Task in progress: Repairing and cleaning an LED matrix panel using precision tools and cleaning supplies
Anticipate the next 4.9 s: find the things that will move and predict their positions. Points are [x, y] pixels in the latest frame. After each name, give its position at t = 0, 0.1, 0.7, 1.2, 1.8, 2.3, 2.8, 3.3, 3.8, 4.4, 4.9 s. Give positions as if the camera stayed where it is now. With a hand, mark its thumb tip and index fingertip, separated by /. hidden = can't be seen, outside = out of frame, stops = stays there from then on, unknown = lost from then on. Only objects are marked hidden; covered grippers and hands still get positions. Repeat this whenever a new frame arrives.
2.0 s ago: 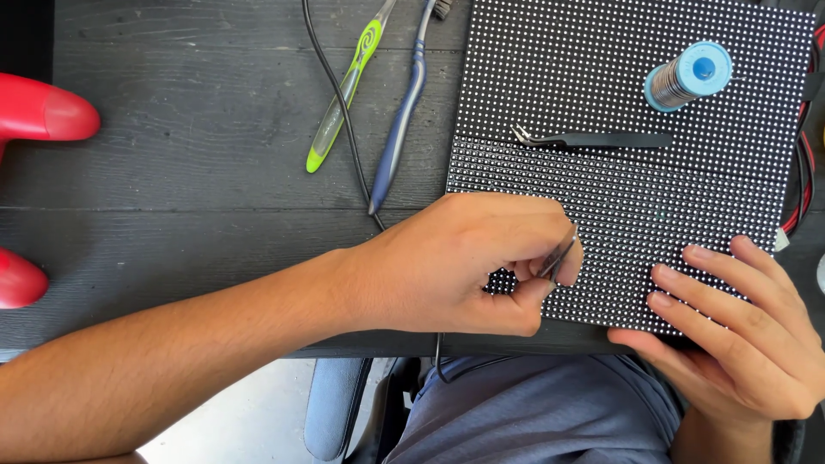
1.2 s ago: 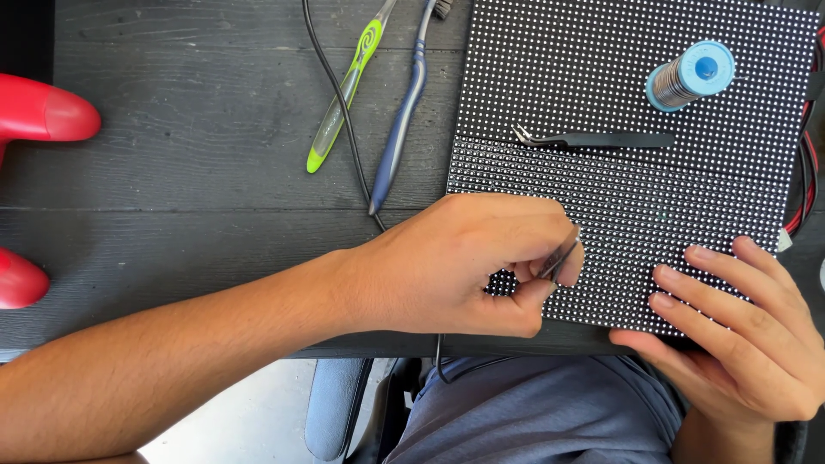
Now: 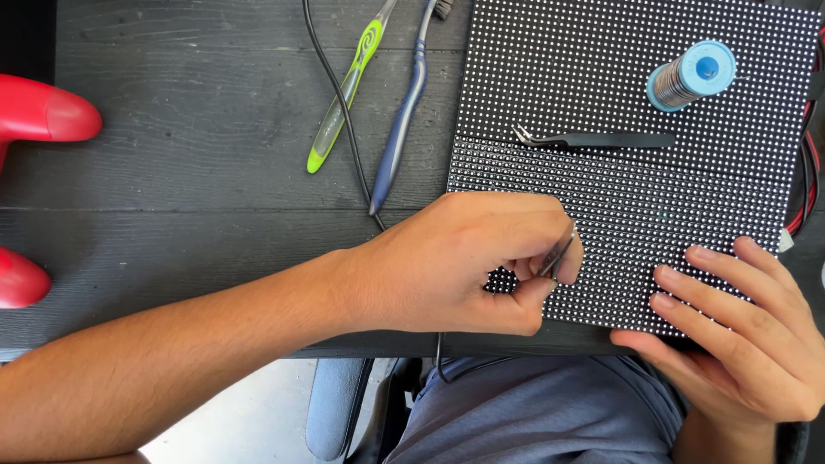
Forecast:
straight metal tweezers with perforated grip: [558, 254] [559, 257] [558, 255] [557, 255] [557, 258] [559, 260] [560, 259] [559, 262] [560, 263] [537, 247] [520, 235]
left hand: [527, 278]/[551, 285] [528, 283]/[555, 286] [530, 279]/[552, 286] [529, 281]/[550, 287] [528, 281]/[554, 287] [530, 282]/[551, 288] [530, 285]/[548, 290] [530, 285]/[551, 293] [530, 281]/[551, 290] [523, 272]/[543, 272] [500, 271]/[512, 270]

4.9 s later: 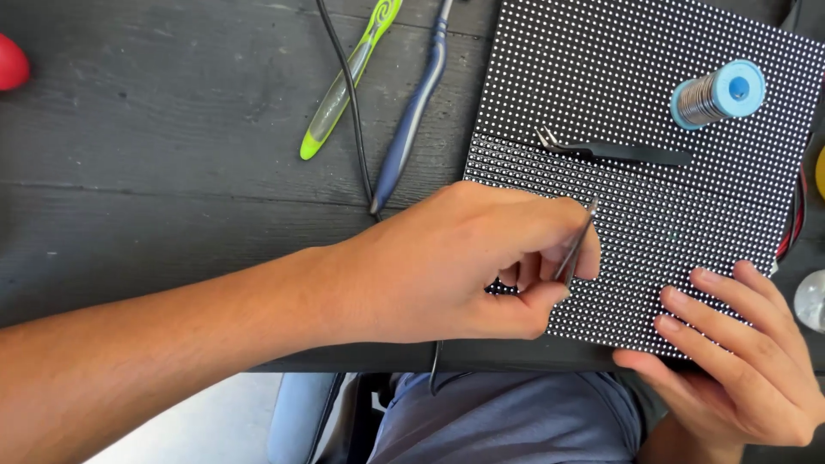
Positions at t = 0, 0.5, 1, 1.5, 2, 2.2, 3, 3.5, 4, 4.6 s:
straight metal tweezers with perforated grip: [576, 247] [564, 247] [564, 252] [564, 252] [560, 251] [561, 252] [563, 252] [572, 251] stops
left hand: [546, 286]/[567, 287] [529, 284]/[556, 284] [530, 285]/[555, 286] [532, 283]/[552, 287] [524, 286]/[549, 286] [525, 286]/[551, 286] [528, 287]/[553, 287] [542, 288]/[560, 291] stops

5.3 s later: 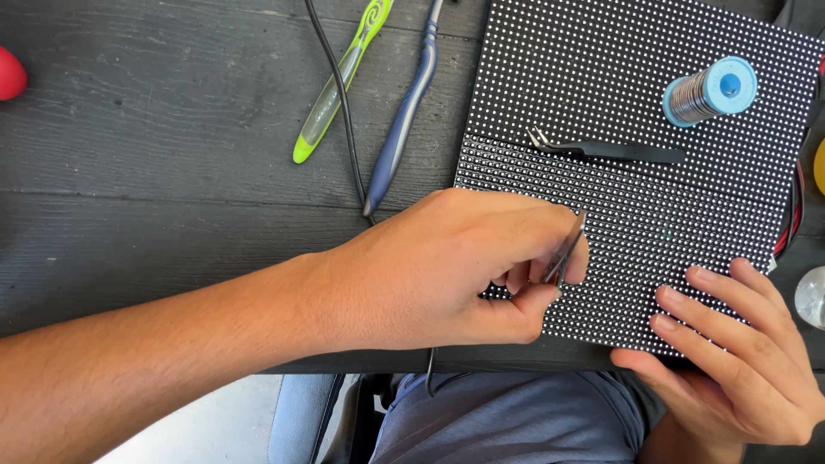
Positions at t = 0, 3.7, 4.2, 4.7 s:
straight metal tweezers with perforated grip: [566, 251] hidden hidden [591, 260]
right hand: [617, 346]/[660, 322] outside/[796, 383] [819, 395]/[805, 383] [771, 420]/[821, 384]

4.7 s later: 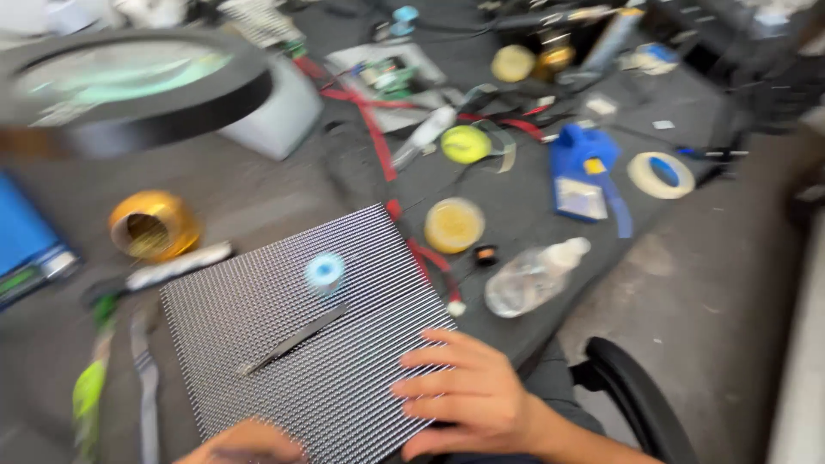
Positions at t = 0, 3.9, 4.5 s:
straight metal tweezers with perforated grip: [240, 456] [216, 435] [182, 434]
left hand: outside/[297, 459] [229, 443]/[228, 413] [212, 463]/[218, 452]
right hand: [407, 454]/[407, 412] [413, 444]/[411, 410] [402, 462]/[387, 418]

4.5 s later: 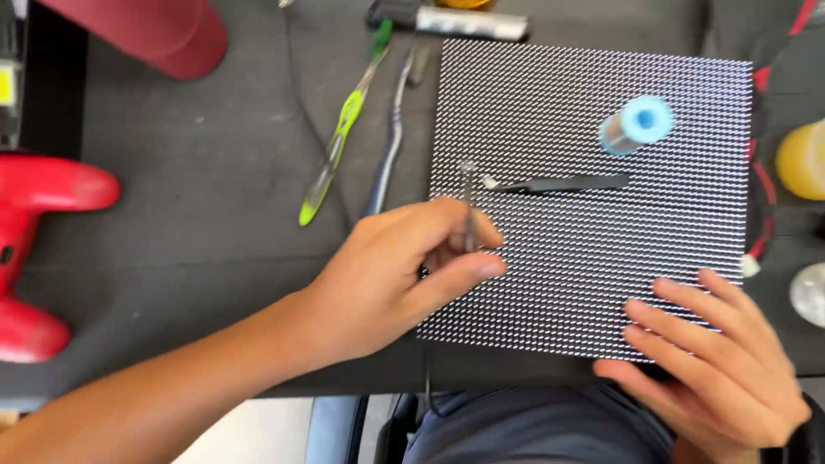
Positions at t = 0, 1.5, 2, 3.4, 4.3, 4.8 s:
straight metal tweezers with perforated grip: [469, 215] [507, 235] [577, 239] [578, 247] stops
left hand: [495, 267]/[488, 256] [509, 288]/[516, 260] [568, 294]/[556, 274] [575, 294]/[560, 277] [574, 298]/[553, 280] [571, 297]/[552, 279]

